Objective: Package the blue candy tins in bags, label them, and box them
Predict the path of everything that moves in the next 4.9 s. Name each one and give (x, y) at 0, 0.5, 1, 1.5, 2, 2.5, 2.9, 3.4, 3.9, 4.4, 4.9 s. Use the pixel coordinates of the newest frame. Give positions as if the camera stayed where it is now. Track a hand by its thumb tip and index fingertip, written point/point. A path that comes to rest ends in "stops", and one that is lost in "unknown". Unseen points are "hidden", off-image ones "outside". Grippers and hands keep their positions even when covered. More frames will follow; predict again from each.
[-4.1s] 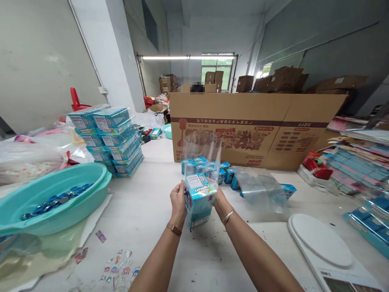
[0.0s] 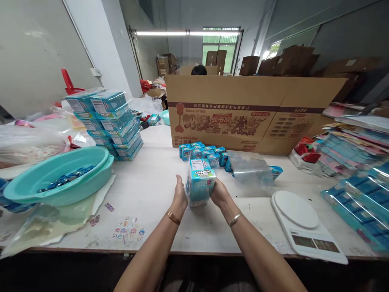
blue display box of candy tins: (200, 182) (201, 205) (212, 231) (212, 231) (212, 228) (210, 221) (213, 233) (213, 236) (210, 216) (208, 205) (207, 204)
clear plastic bag: (200, 185) (200, 196) (211, 221) (210, 219) (210, 214) (208, 210) (208, 218) (209, 225) (206, 208) (204, 199) (206, 200)
left hand: (180, 175)/(189, 175) (182, 178)/(191, 173) (185, 196)/(197, 193) (188, 183)/(203, 194) (203, 189)/(201, 199) (202, 190)/(204, 190) (199, 186)/(201, 192) (203, 200)/(208, 200) (200, 192)/(206, 190) (199, 179)/(198, 184) (199, 178)/(198, 184)
right hand: (208, 174)/(201, 178) (207, 185)/(202, 177) (224, 196)/(208, 193) (216, 189)/(213, 201) (214, 188)/(217, 196) (211, 187)/(207, 184) (236, 181)/(235, 181) outside (221, 255)/(218, 260) (222, 235)/(219, 248) (219, 225)/(215, 242)

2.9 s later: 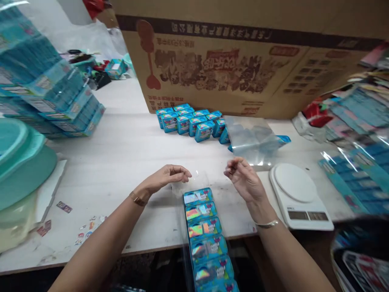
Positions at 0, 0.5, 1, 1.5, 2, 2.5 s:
blue display box of candy tins: (205, 241) (206, 240) (201, 214) (199, 196) (198, 196) (284, 202)
clear plastic bag: (199, 217) (200, 227) (196, 204) (193, 188) (195, 191) (279, 194)
left hand: (185, 176)/(189, 179) (192, 193)/(198, 188) (186, 183)/(195, 174) (185, 162)/(185, 166) (186, 161)/(185, 166) (269, 144)/(246, 151)
right hand: (238, 163)/(235, 163) outside (218, 278)/(212, 265) (217, 238)/(212, 247) (214, 231)/(208, 242) (356, 278)/(313, 279)

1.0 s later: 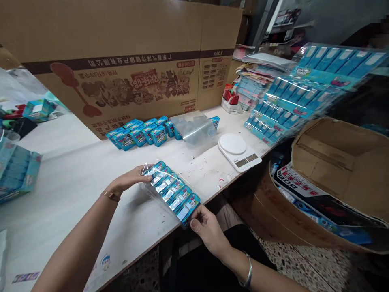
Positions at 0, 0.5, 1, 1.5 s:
blue display box of candy tins: (173, 193) (168, 183) (167, 183) (207, 152)
clear plastic bag: (166, 188) (162, 180) (164, 180) (203, 149)
left hand: (152, 177)/(162, 170) (148, 164)/(152, 168) (147, 162)/(151, 169) (184, 123)/(181, 134)
right hand: (192, 220)/(193, 222) (188, 201)/(191, 211) (182, 196)/(186, 210) (242, 169)/(238, 185)

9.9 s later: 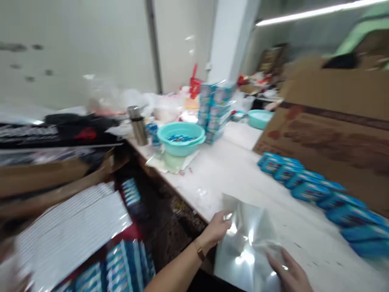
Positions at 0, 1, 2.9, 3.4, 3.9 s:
stack of clear plastic bags: (246, 245) (259, 230) (193, 174) (199, 174) (215, 166)
left hand: (237, 229)/(239, 215) (242, 211)/(243, 208) (184, 163)/(189, 161) unknown
right hand: (274, 256)/(272, 253) (274, 245)/(268, 236) (195, 184)/(198, 182) (204, 185)/(206, 179) (282, 239)/(274, 233)

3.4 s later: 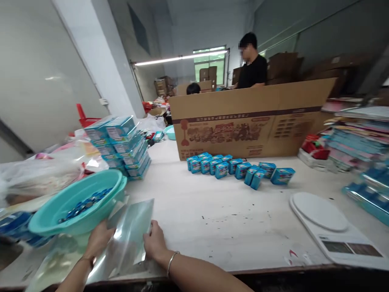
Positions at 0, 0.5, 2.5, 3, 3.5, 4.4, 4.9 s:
stack of clear plastic bags: (125, 238) (129, 229) stops
row of five blue candy tins: (210, 165) (210, 165) (196, 204) (198, 206) (196, 204) (197, 200) (196, 200)
blue candy tin: hidden hidden (205, 160) (205, 160) (205, 160) (195, 158) (212, 240)
right hand: (145, 238)/(145, 227) (220, 228)/(215, 227) (196, 169)/(191, 176) (218, 192)/(213, 186) (206, 169)/(207, 163) (199, 161)/(196, 157) (224, 247)/(222, 257)

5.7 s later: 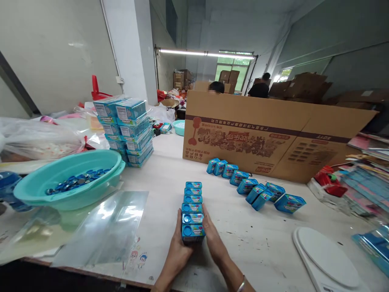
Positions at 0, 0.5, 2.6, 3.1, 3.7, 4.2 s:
row of five blue candy tins: (248, 186) (248, 186) (243, 217) (234, 228) (229, 237) (233, 236)
blue candy tin: (220, 168) (220, 168) (220, 168) (220, 168) (219, 168) (222, 194)
left hand: (198, 236)/(180, 209) (225, 245)/(203, 202) (257, 247)/(222, 218) (250, 264)/(217, 212) (232, 234)/(209, 216) (214, 201)/(215, 196)
right hand: (204, 216)/(203, 203) (261, 203)/(271, 196) unknown

